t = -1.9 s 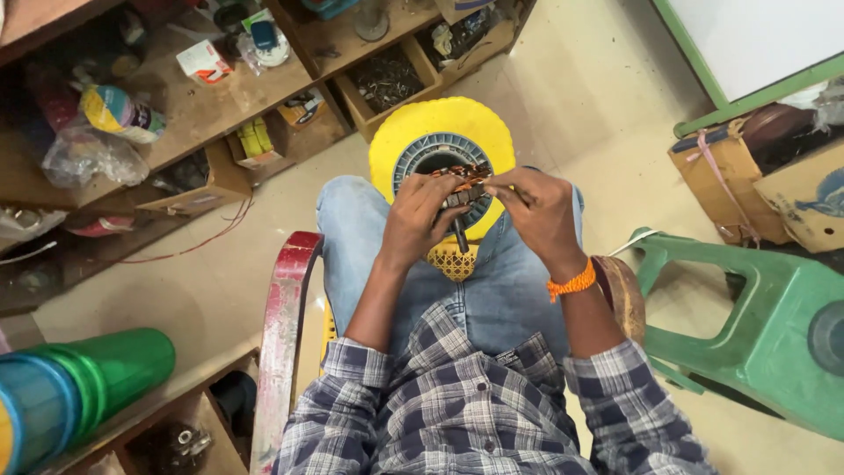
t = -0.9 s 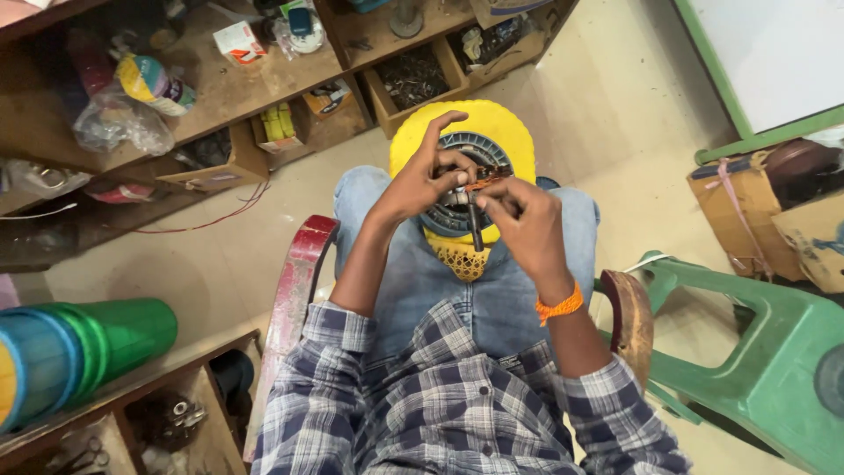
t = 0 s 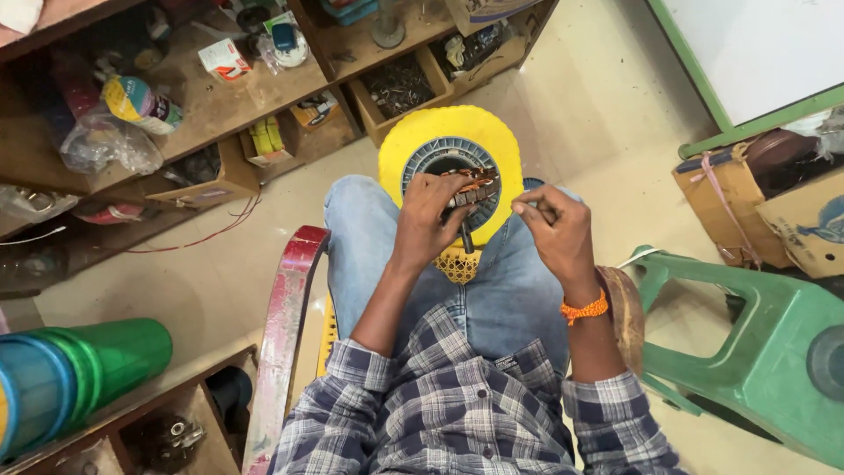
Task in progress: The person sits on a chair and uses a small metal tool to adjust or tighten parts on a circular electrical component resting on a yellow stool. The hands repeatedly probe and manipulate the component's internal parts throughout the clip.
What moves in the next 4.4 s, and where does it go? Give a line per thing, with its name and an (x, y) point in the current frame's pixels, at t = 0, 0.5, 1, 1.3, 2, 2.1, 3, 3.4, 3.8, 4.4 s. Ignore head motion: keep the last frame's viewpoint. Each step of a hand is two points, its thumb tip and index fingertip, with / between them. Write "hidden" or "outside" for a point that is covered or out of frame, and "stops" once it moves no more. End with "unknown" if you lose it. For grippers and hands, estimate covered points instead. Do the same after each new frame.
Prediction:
small thin metal tool: (538, 207) (499, 171) (509, 173) (492, 161) (480, 217) (488, 212) (531, 220) (506, 176) (503, 163) (480, 230)
left hand: (471, 210)/(468, 178) (474, 209)/(468, 178) (475, 210)/(469, 178) (476, 209)/(466, 172) (452, 188)/(454, 128) (451, 187)/(454, 128) (477, 211)/(474, 175) (479, 211)/(473, 175) (483, 175)/(484, 163) (453, 187)/(460, 179)
right hand: (517, 205)/(522, 204) (482, 169)/(489, 167) (489, 173)/(494, 169) (471, 161)/(476, 157) (457, 213)/(466, 211) (470, 211)/(480, 198) (513, 216)/(515, 210) (487, 174)/(490, 169) (482, 165)/(495, 162) (463, 225)/(469, 225)

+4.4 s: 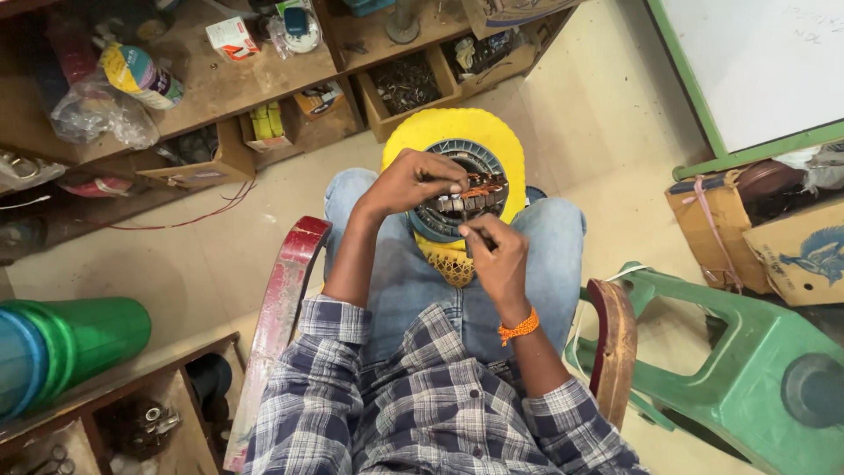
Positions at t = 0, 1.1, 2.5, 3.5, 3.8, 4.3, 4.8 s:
small thin metal tool: (481, 235) (505, 162) (514, 184) (489, 240) (516, 244) (515, 178) (526, 189)
left hand: (458, 190)/(465, 182) (489, 187)/(475, 165) (487, 213)/(486, 178) (462, 192)/(480, 150) (479, 224)/(483, 175) (480, 217)/(482, 180) (484, 216)/(484, 177)
right hand: (464, 229)/(470, 229) (485, 160)/(492, 156) (494, 184)/(500, 178) (472, 235)/(475, 240) (495, 238)/(497, 238) (495, 176)/(503, 173) (504, 189)/(515, 187)

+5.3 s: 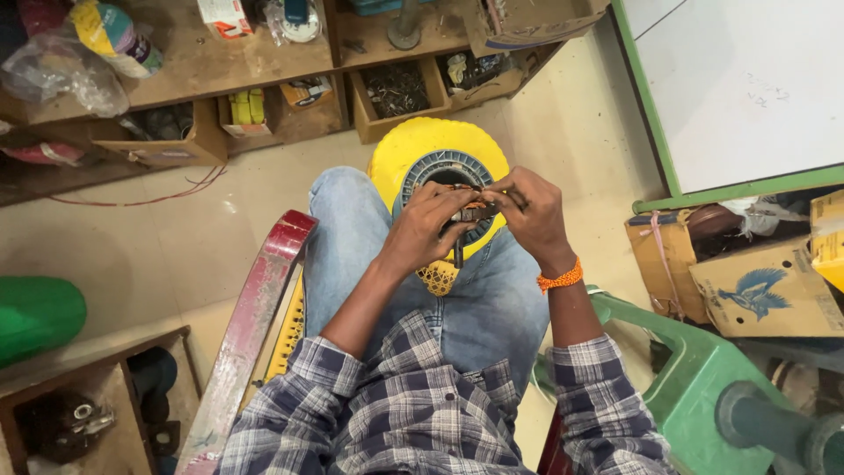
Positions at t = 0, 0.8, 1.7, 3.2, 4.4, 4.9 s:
small thin metal tool: (508, 195) (481, 229) (512, 206) (482, 248) (512, 194) (491, 179)
left hand: (470, 228)/(473, 190) (457, 201)/(465, 133) (472, 228)/(473, 196) (448, 202)/(463, 163) (474, 226)/(469, 194) (471, 191)/(447, 124)
right hand: (487, 193)/(495, 191) (461, 223)/(471, 220) (492, 202)/(499, 199) (464, 238)/(469, 243) (491, 189)/(498, 185) (473, 176)/(478, 171)

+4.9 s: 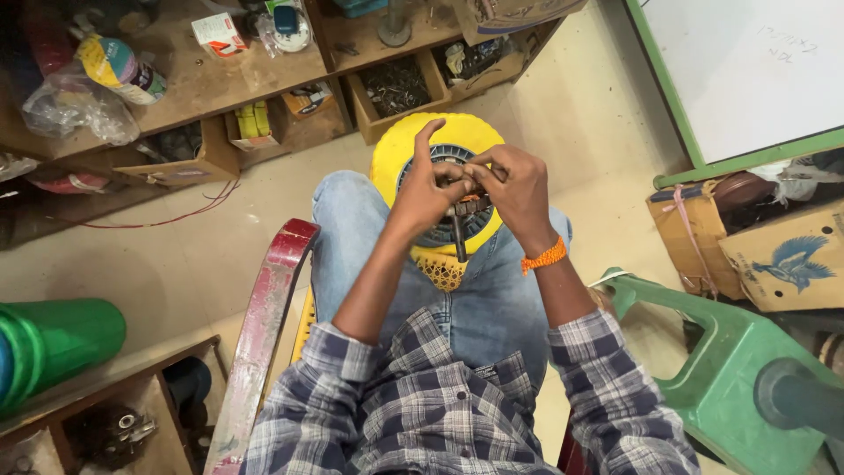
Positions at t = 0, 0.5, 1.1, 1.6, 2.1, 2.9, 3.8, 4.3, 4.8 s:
small thin metal tool: (491, 169) (472, 234) (519, 214) (495, 170) (480, 219) (526, 211) (494, 176) (496, 190) (487, 221)
left hand: (472, 183)/(441, 118) (450, 194)/(454, 134) (464, 221)/(461, 190) (470, 199)/(461, 183) (451, 196)/(457, 187) (469, 222)/(466, 186) (476, 217)/(467, 182) (455, 190)/(463, 183) (446, 193)/(453, 186)
right hand: (472, 168)/(476, 163) (455, 231)/(461, 229) (496, 212)/(500, 206) (476, 171)/(476, 167) (460, 215)/(467, 215) (503, 208)/(508, 210) (474, 173)/(482, 171) (475, 186)/(480, 183) (470, 213)/(476, 209)

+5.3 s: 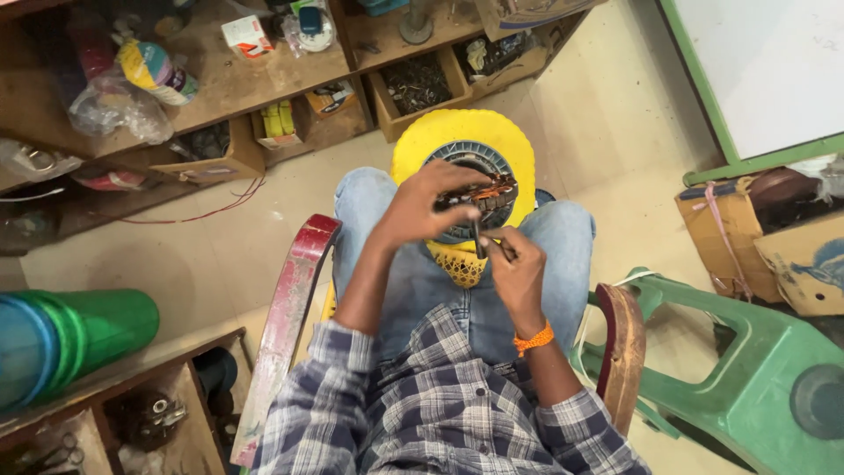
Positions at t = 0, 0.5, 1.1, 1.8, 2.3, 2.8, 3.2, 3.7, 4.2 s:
small thin metal tool: (501, 245) (546, 204) (517, 167) (499, 216) (515, 235) (544, 194) (520, 170) (513, 176) (499, 240)
left hand: (475, 215)/(481, 181) (491, 218)/(487, 183) (496, 191)/(469, 144) (476, 189)/(483, 131) (481, 223)/(473, 164) (493, 215)/(489, 184) (497, 213)/(488, 181) (485, 184)/(479, 119) (468, 200)/(475, 168)
right hand: (485, 239)/(485, 235) (523, 199)/(526, 193) (498, 167)/(502, 164) (480, 211)/(485, 209) (495, 230)/(497, 233) (521, 191)/(523, 187) (500, 170)/(503, 170) (494, 177)/(498, 177) (482, 236)/(484, 242)

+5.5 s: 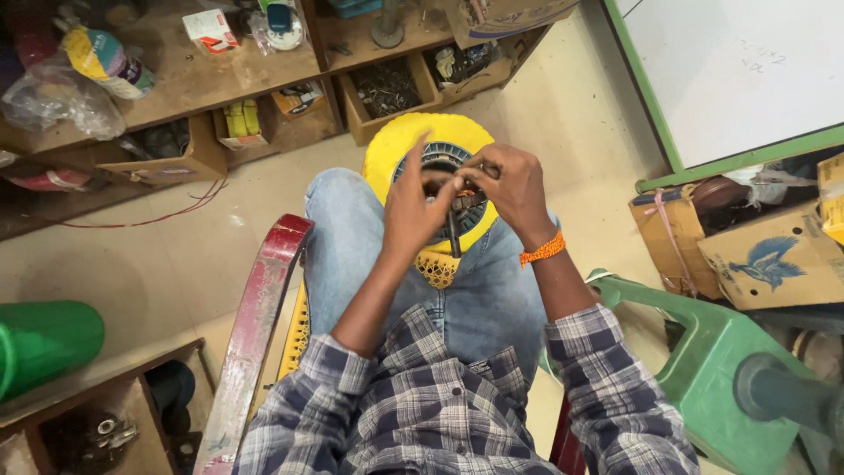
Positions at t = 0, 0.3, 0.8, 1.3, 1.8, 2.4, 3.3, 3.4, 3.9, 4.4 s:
small thin metal tool: (483, 168) (473, 163) (487, 212) (469, 246) (512, 207) (491, 183) (474, 187) (470, 204) (467, 242) (503, 208)
left hand: (457, 186)/(424, 135) (452, 183)/(439, 109) (439, 192)/(442, 142) (449, 210)/(450, 170) (462, 216)/(463, 185) (458, 217)/(460, 185) (440, 190)/(438, 119) (437, 192)/(440, 121) (442, 192)/(451, 159) (457, 218)/(457, 183)
right hand: (464, 169)/(469, 165) (456, 165)/(462, 161) (469, 207)/(476, 201) (459, 238)/(458, 237) (492, 203)/(495, 195) (473, 183)/(474, 180) (456, 187)/(463, 183) (451, 203)/(456, 196) (449, 236)/(449, 239) (483, 202)/(485, 196)

